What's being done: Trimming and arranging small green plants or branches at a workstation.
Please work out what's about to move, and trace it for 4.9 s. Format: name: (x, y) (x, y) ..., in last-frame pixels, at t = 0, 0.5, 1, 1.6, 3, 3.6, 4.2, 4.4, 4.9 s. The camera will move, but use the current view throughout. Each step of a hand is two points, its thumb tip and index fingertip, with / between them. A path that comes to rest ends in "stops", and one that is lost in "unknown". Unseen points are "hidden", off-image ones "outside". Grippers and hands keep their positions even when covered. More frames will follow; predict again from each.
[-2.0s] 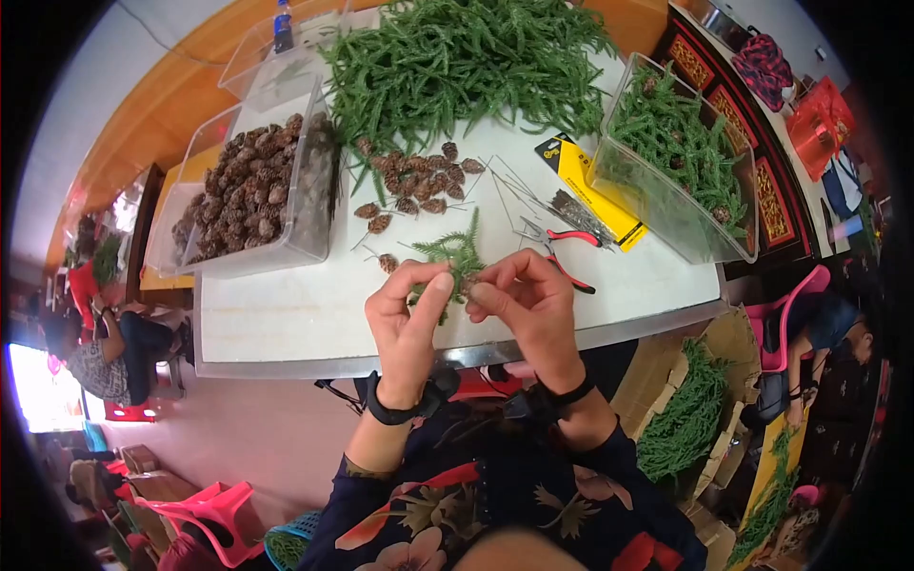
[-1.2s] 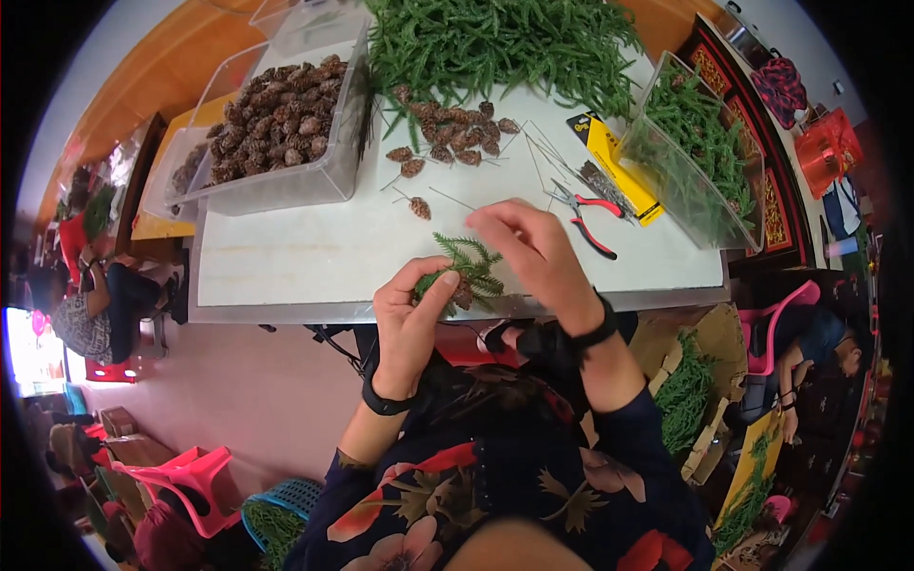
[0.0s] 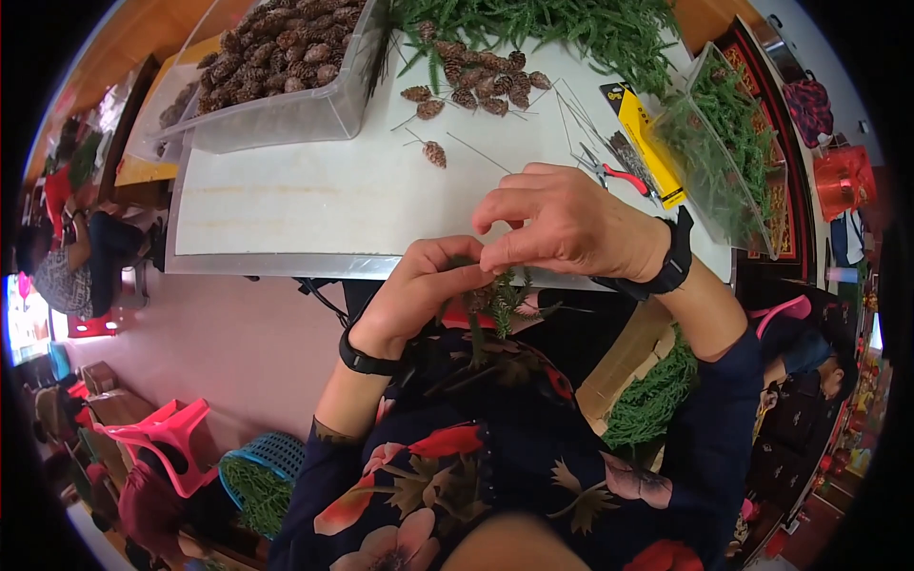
green sprig with wired pine cone: (491, 298) (480, 267) (493, 300) (469, 275) (526, 316) (525, 281) (526, 300) (537, 317) (537, 343)
red-handled pliers: (611, 174) (611, 174) (611, 174) (611, 174) (611, 174) (605, 181) (608, 234) (595, 260) (586, 279)
left hand: (483, 276)/(495, 266) (484, 250)/(475, 248) (480, 273)/(493, 264) (465, 263)/(459, 261) (518, 288)/(527, 287) (509, 258)/(516, 247) (519, 267)/(530, 262) (526, 280)/(541, 276) (546, 293)/(565, 294)
right hand: (506, 264)/(491, 263) (507, 249)/(510, 239) (516, 259)/(498, 245) (495, 266)/(489, 240) (570, 275)/(572, 248) (607, 213)/(620, 176) (608, 255)/(602, 232) (599, 276)/(589, 255) (584, 285)/(580, 262)

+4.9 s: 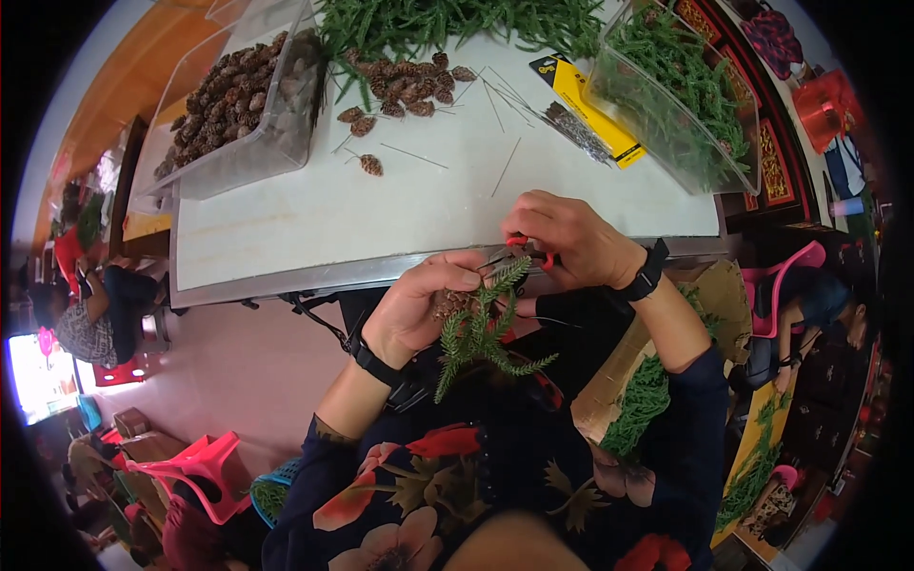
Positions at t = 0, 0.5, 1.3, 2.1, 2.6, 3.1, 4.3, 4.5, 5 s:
green sprig with wired pine cone: (474, 323) (471, 286) (465, 327) (470, 280) (470, 284) (472, 280) (472, 272) (467, 264) (474, 278)
left hand: (476, 271)/(497, 269) (465, 256)/(473, 252) (470, 280)/(489, 281) (462, 255)/(469, 247) (461, 256)/(464, 245) (458, 259)/(465, 239) (463, 259)/(470, 236) (461, 261)/(460, 230) (464, 269)/(469, 237)
right hand: (531, 260)/(517, 237) (544, 279)/(538, 248) (553, 233)/(538, 224) (539, 291)/(545, 265) (533, 294)/(536, 262) (533, 288)/(540, 256) (559, 260)/(555, 207) (546, 279)/(543, 226) (530, 303)/(517, 262)

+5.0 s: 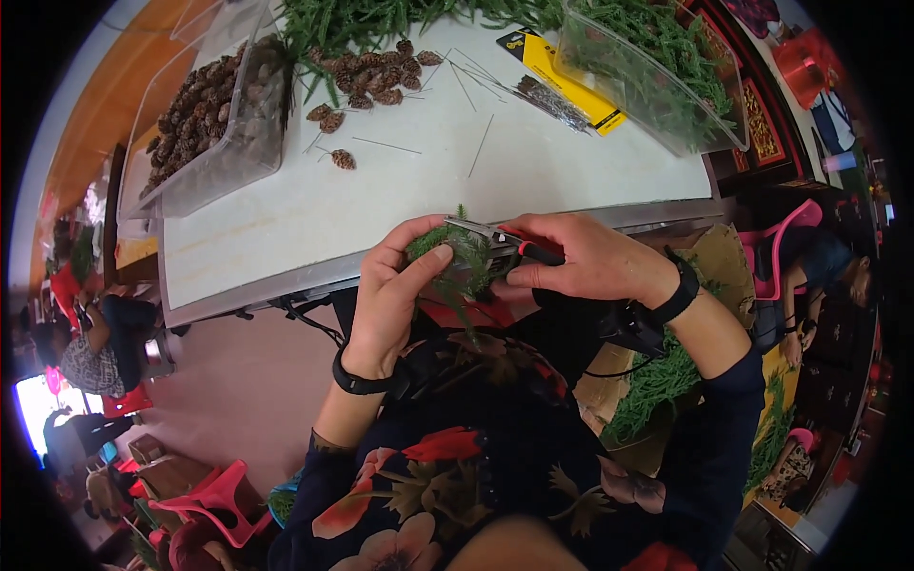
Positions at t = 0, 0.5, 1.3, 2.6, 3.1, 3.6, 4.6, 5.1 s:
green sprig with wired pine cone: (457, 261) (457, 268) (445, 280) (437, 302) (430, 268) (422, 251) (671, 30) hidden
red-handled pliers: (514, 241) (509, 250) (520, 246) (510, 260) (499, 248) (486, 240) (703, 142) (557, 171)
left hand: (445, 252)/(448, 220) (441, 252)/(446, 225) (431, 253)/(453, 229) (428, 259)/(469, 238) (416, 253)/(412, 200) (421, 248)/(408, 205) (385, 250)/(360, 214) (378, 228)/(367, 216)
right hand: (518, 281)/(501, 240) (509, 289)/(510, 248) (522, 286)/(518, 246) (509, 304)/(493, 272) (496, 286)/(494, 243) (485, 275)/(498, 247) (695, 113)/(666, 127) (533, 186)/(547, 178)

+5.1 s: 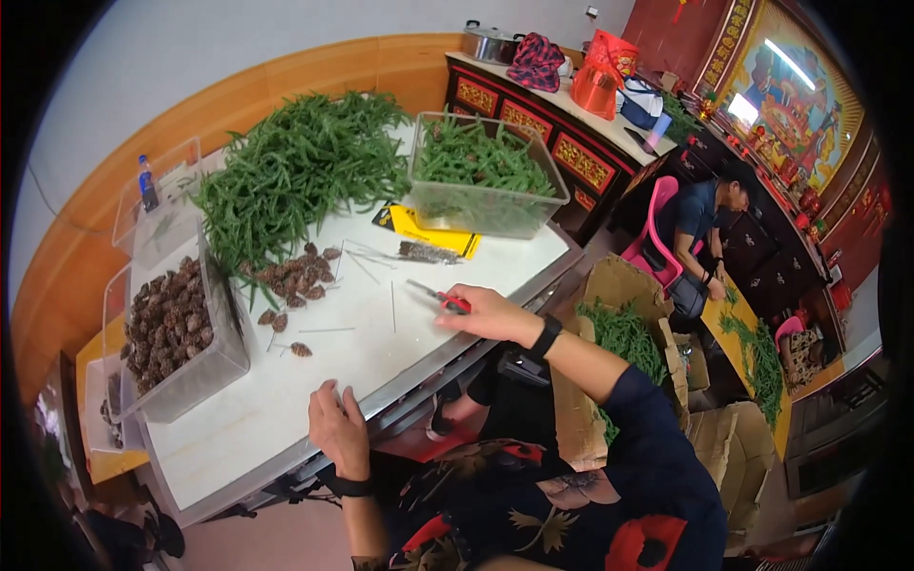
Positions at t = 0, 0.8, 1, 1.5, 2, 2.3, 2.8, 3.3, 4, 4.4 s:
red-handled pliers: (450, 300) (405, 295) (403, 296) stops
small pine cone on wire: (301, 350) (301, 350) (301, 350) (299, 345) (367, 221) (374, 222) (360, 229) (401, 207) (346, 259) (340, 266)
handful of green sprigs: hidden hidden hidden hidden hidden (274, 169) (258, 156) (327, 160) (361, 203) (361, 203)
left hand: (343, 396)/(332, 389) (351, 388)/(341, 387) (347, 393)/(337, 391) (354, 397)/(344, 392) (351, 257)/(332, 241) (314, 180)/(276, 149) (261, 177)/(242, 160) (329, 151)/(290, 130) (329, 261)/(332, 250) (322, 269)/(325, 266)
right hand: (438, 318)/(445, 308) (405, 313)/(406, 290) (366, 325)/(364, 302) (307, 352)/(305, 337) (371, 221)/(357, 228) (380, 219)/(363, 227) (364, 229)/(350, 238) (404, 205)/(383, 220) (350, 259)/(333, 269) (346, 273)/(340, 284)

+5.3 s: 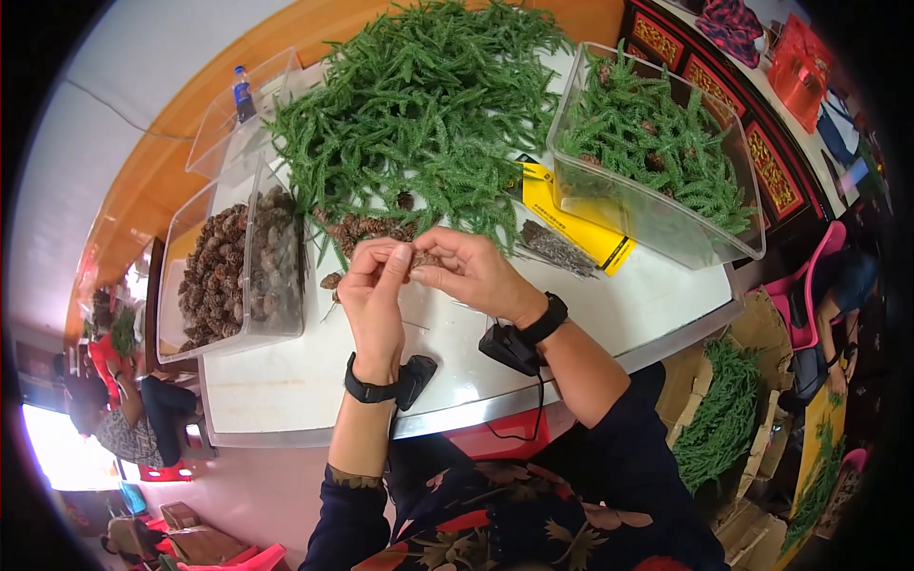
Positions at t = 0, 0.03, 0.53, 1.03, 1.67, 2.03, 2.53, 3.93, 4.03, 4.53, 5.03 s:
small pine cone on wire: (426, 261) (424, 261) (474, 195) (465, 211) (449, 253) (454, 257) (475, 214) (453, 225) (453, 224) (447, 249) (449, 259)
green fir sprig: hidden hidden hidden (381, 247) (405, 249) (411, 257) (412, 241) (439, 255) (437, 251) (415, 243) (406, 257)
left hand: (398, 249)/(403, 245) (394, 248)/(401, 244) (361, 169)/(396, 172) (350, 252)/(350, 247) (372, 251)/(368, 236) (398, 257)/(395, 247) (381, 250)/(376, 233) (432, 273)/(426, 259) (426, 270)/(423, 256) (408, 262)/(403, 249) (389, 257)/(385, 243)
right hand: (418, 275)/(409, 257) (417, 274)/(408, 255) (471, 201)/(461, 196) (472, 212)/(452, 209) (445, 269)/(435, 246) (450, 284)/(438, 263) (472, 228)/(465, 205) (454, 232)/(446, 228) (453, 233)/(443, 230) (439, 264)/(437, 243) (439, 272)/(443, 255)

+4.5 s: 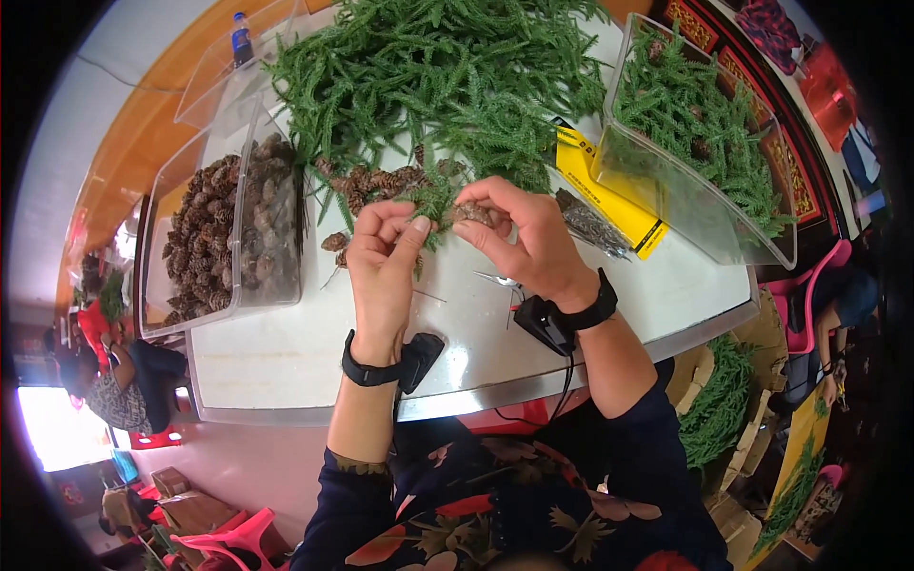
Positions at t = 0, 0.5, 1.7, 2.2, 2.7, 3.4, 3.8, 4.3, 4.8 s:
small pine cone on wire: (476, 216) (475, 227) (469, 219) (458, 242) (460, 316) (491, 386) (500, 403) (508, 428) (506, 437)
green fir sprig: (434, 204) (424, 220) (441, 213) (437, 216) (452, 291) (493, 372) (510, 390) (528, 419) (533, 433)
left hand: (426, 226)/(420, 211) (404, 220)/(400, 203) (427, 224)/(433, 210) (431, 236)/(430, 224) (441, 313)/(442, 302) (479, 366)/(478, 359) (494, 380)/(494, 376) (502, 397)/(504, 394) (507, 413)/(505, 411)
right hand: (464, 232)/(464, 207) (463, 240)/(468, 222) (458, 230)/(464, 209) (443, 254)/(449, 225) (458, 325)/(460, 306) (500, 354)/(496, 317) (517, 372)/(508, 346) (528, 392)/(521, 387) (525, 400)/(515, 398)

